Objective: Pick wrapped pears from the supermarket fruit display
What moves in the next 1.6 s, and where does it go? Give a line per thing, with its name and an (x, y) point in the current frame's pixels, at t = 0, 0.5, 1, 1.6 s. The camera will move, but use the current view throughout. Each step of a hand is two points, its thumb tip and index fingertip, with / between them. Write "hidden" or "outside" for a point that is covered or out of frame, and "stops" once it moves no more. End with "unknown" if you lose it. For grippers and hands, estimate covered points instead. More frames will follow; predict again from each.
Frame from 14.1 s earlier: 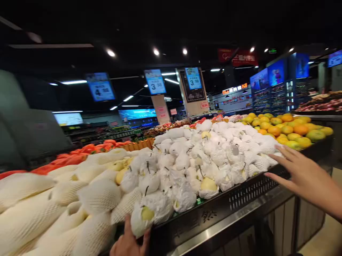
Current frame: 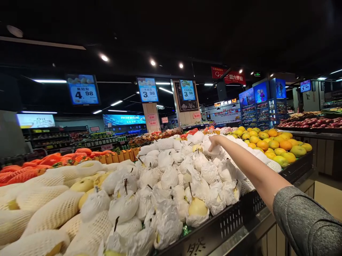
pear wrapped in white paper and foam net: (210, 146) (224, 145) outside outside
right hand: (205, 144)/(209, 142) (222, 148)/(221, 141) outside/(231, 231) outside/(235, 254)

